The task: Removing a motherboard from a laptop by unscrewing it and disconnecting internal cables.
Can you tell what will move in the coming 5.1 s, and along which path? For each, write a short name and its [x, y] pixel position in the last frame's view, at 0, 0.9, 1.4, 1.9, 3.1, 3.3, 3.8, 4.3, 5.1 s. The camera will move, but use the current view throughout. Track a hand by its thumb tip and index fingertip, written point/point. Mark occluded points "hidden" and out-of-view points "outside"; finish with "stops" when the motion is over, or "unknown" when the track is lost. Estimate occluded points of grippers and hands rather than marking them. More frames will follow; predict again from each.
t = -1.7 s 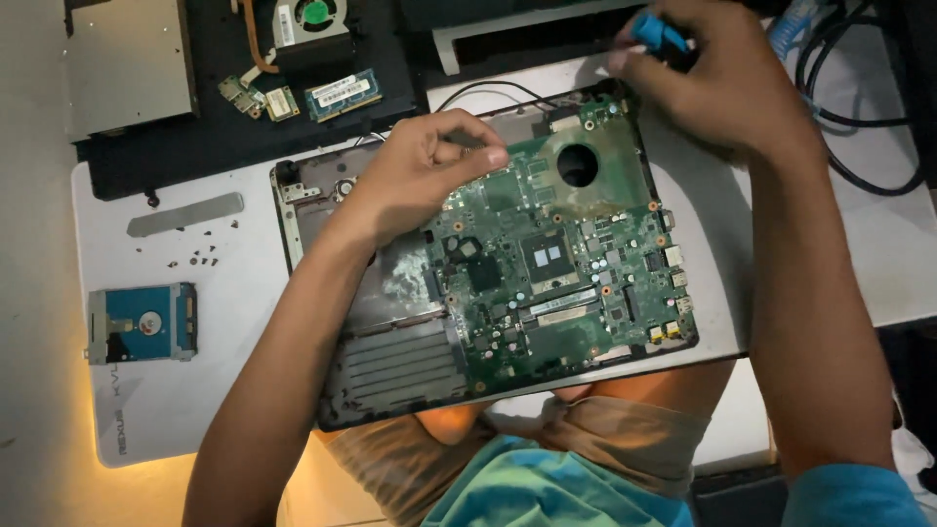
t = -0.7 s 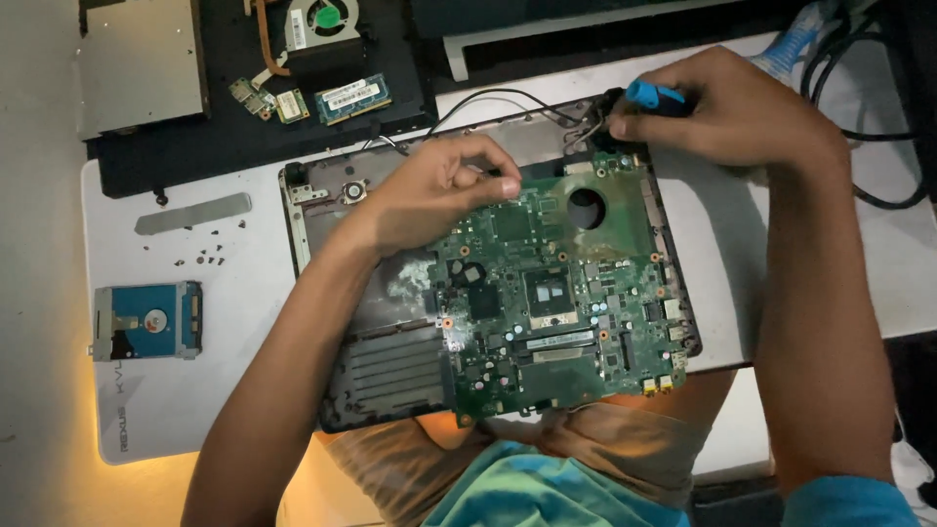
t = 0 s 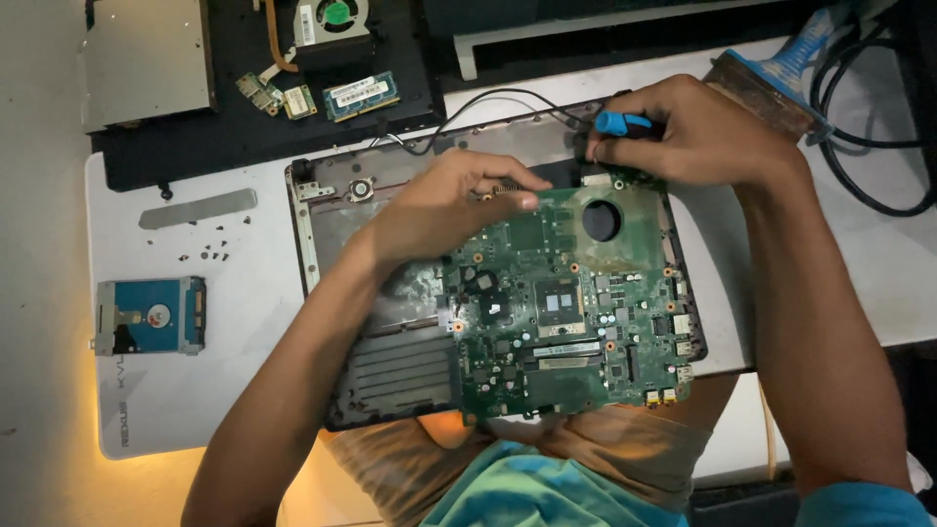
green laptop motherboard: [568, 300] [565, 315] [553, 188] [520, 166] [528, 186] [526, 197] [527, 203] [518, 196] [515, 205]
blue-handled screwdriver: [625, 124] [656, 101] [698, 62] [710, 57] [717, 95] [707, 101] stops
left hand: [530, 206]/[548, 197] [540, 219]/[555, 213] [455, 87]/[475, 62] [333, 55]/[408, 25] [504, 410]/[479, 390] [529, 410]/[511, 404] [518, 392]/[518, 382] [511, 393]/[511, 390] [525, 382]/[529, 378]
right hand: [610, 160]/[596, 152] [634, 141]/[625, 126] [696, 93]/[644, 56] [637, 95]/[635, 40] [648, 131]/[634, 90] [641, 140]/[630, 104] [637, 141]/[628, 96] [627, 138]/[620, 91] [624, 144]/[612, 94]

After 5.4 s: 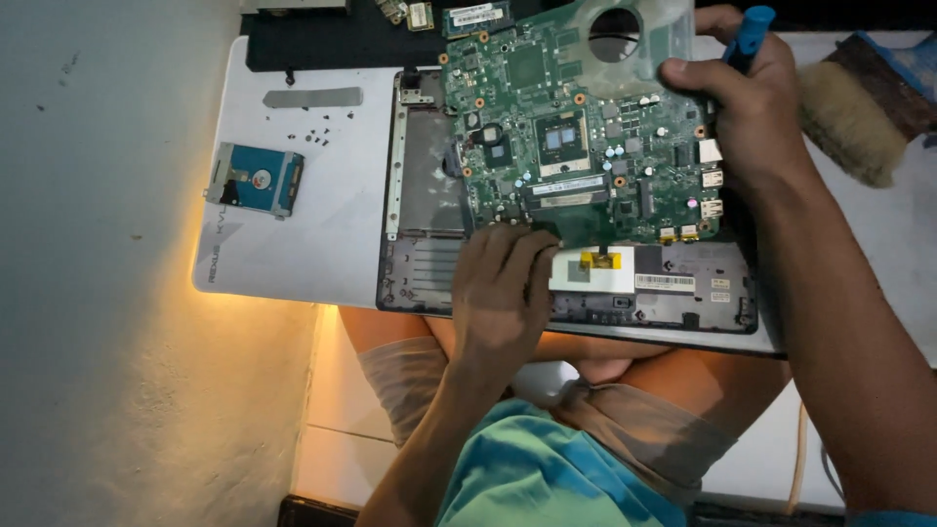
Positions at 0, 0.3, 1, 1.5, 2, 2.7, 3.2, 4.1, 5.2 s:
green laptop motherboard: [581, 126] [583, 121] [580, 125] [577, 135] [580, 131] [613, 91] [620, 23] [623, 62] [605, 22]
blue-handled screwdriver: [747, 40] [753, 34] [751, 26] [731, 40] [734, 43] [813, 18] [783, 4] [799, 19] outside
left hand: [551, 255]/[556, 240] [545, 257]/[550, 245] [548, 252]/[555, 242] [553, 256]/[560, 247] [553, 262]/[559, 254] [500, 271]/[495, 220] [548, 14]/[528, 13] [505, 15]/[515, 15] outside
right hand: [679, 75]/[677, 39] [685, 75]/[683, 35] [683, 70]/[677, 22] [667, 76]/[658, 36] [675, 77]/[670, 38] [741, 49]/[741, 3] [716, 20]/outside [739, 35]/[731, 27] [772, 33]/outside

